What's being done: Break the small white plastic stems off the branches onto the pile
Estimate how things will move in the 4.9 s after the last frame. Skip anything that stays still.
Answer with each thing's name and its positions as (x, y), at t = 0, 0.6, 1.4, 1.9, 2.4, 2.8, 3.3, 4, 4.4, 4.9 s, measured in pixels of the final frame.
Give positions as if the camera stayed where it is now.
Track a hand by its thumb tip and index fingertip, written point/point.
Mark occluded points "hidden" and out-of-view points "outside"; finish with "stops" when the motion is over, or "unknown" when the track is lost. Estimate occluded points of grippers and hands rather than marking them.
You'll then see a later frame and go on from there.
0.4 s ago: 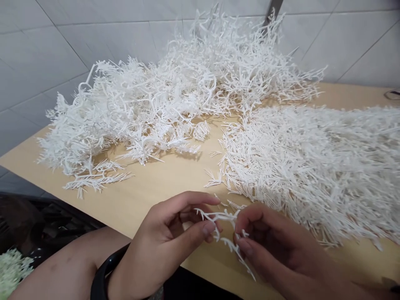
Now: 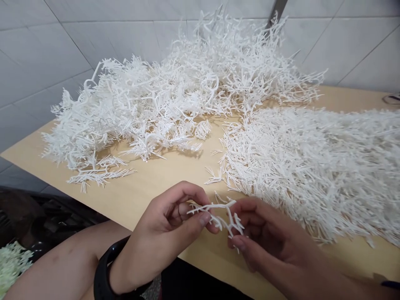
white plastic branch: (222, 216) (228, 220) (225, 218) (224, 217) (223, 216) (224, 218) (222, 237) (221, 232) (218, 222) (221, 224)
left hand: (211, 213)/(208, 207) (217, 224)/(227, 232) (212, 212)/(212, 226) (211, 213)/(210, 226) (211, 213)/(210, 226) (211, 213)/(210, 227) (202, 201)/(212, 226) (219, 233)/(226, 230) (213, 216)/(216, 224) (217, 222)/(218, 227)
right hand: (230, 236)/(227, 221) (234, 228)/(235, 248) (228, 231)/(232, 242) (230, 231)/(232, 244) (230, 230)/(231, 241) (228, 234)/(233, 245) (231, 229)/(235, 247) (232, 230)/(235, 251) (232, 232)/(233, 249) (231, 234)/(233, 247)

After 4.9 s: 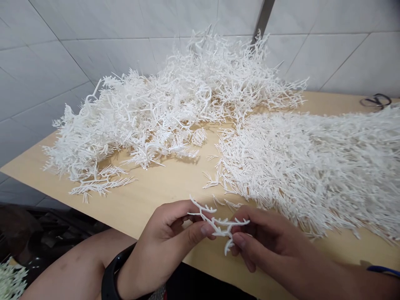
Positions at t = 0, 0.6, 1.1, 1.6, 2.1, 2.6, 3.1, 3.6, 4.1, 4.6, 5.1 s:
white plastic branch: (219, 225) (220, 227) (220, 226) (220, 226) (212, 228) (210, 230) (206, 232) (212, 230) (218, 220) (216, 227) (210, 223)
left hand: (215, 224)/(217, 228) (214, 225)/(219, 232) (214, 224)/(218, 231) (213, 225)/(224, 228) (208, 217)/(214, 231) (213, 234)/(209, 238) (213, 242)/(209, 232) (211, 223)/(203, 217) (218, 228)/(223, 227) (226, 237)/(221, 241) (220, 235)/(216, 243)
right hand: (228, 234)/(231, 247) (227, 233)/(227, 224) (228, 229)/(233, 230) (224, 234)/(232, 233) (228, 234)/(226, 237) (224, 244)/(225, 247) (221, 240)/(224, 250) (223, 235)/(224, 247) (226, 231)/(226, 247) (220, 235)/(225, 248) (223, 239)/(225, 248)

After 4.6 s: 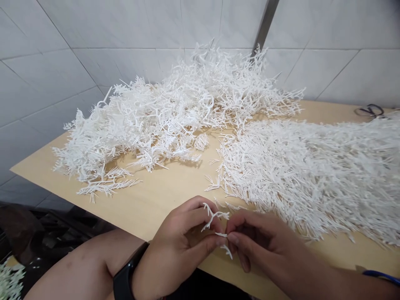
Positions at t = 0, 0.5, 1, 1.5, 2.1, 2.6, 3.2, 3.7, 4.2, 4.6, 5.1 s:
white plastic branch: (217, 227) (212, 223) (215, 228) (215, 232) (208, 223) (213, 216) (213, 216) (202, 206) (200, 198) (195, 196) (195, 200)
left hand: (228, 236)/(222, 240) (221, 235)/(218, 242) (224, 239)/(221, 246) (215, 237)/(216, 249) (206, 213)/(207, 209) (217, 224)/(218, 199) (203, 207)/(212, 212) (204, 205)/(205, 195) (198, 201)/(195, 179) (190, 196)/(190, 177) (193, 197)/(194, 184)
right hand: (222, 234)/(227, 247) (224, 238)/(226, 247) (228, 245)/(232, 257) (223, 245)/(225, 255) (230, 226)/(228, 235) (238, 215)/(231, 221) (243, 213)/(235, 217) (236, 207)/(224, 200) (230, 212)/(226, 218) (228, 219)/(218, 216) (224, 235)/(206, 226)

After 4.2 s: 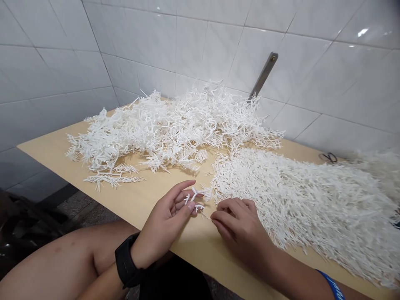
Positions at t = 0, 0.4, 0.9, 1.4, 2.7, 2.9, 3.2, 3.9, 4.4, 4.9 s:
white plastic branch: (196, 200) (193, 197) (193, 200) (192, 204) (190, 211) (189, 212) (194, 209) (197, 213) (199, 216) (201, 217)
left hand: (196, 201)/(194, 185) (191, 196)/(190, 182) (193, 197)/(193, 188) (194, 198)/(197, 188) (202, 211)/(204, 209) (200, 213)/(207, 215) (202, 210)/(201, 220) (204, 214)/(198, 232) (207, 218)/(203, 234) (206, 221)/(202, 236)
right hand: (218, 215)/(213, 221) (215, 222)/(207, 219) (211, 234)/(197, 225) (210, 250)/(191, 235) (222, 222)/(223, 232) (222, 222)/(222, 234) (223, 218)/(223, 230) (221, 219)/(218, 229) (218, 219)/(216, 229) (216, 221)/(213, 231)

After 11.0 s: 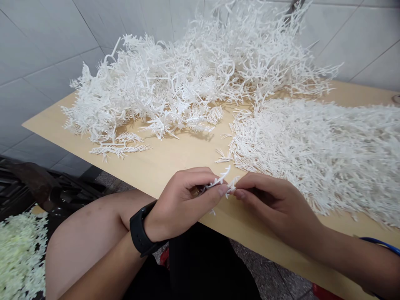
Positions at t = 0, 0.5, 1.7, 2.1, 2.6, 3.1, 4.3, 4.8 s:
white plastic branch: (221, 183) (221, 183) (221, 184) (220, 183) (221, 185) (220, 186) (210, 181) (222, 178)
left hand: (228, 188)/(224, 203) (229, 187)/(225, 204) (228, 188)/(222, 204) (228, 187)/(223, 204) (228, 187)/(220, 204) (227, 188)/(220, 205) (214, 169)/(217, 174) (238, 176)/(226, 180)
right hand: (237, 191)/(232, 199) (237, 191)/(233, 199) (237, 192)/(232, 200) (236, 192)/(232, 200) (237, 192)/(233, 201) (238, 193)/(233, 201) (262, 188)/(280, 211) (233, 218)/(245, 232)

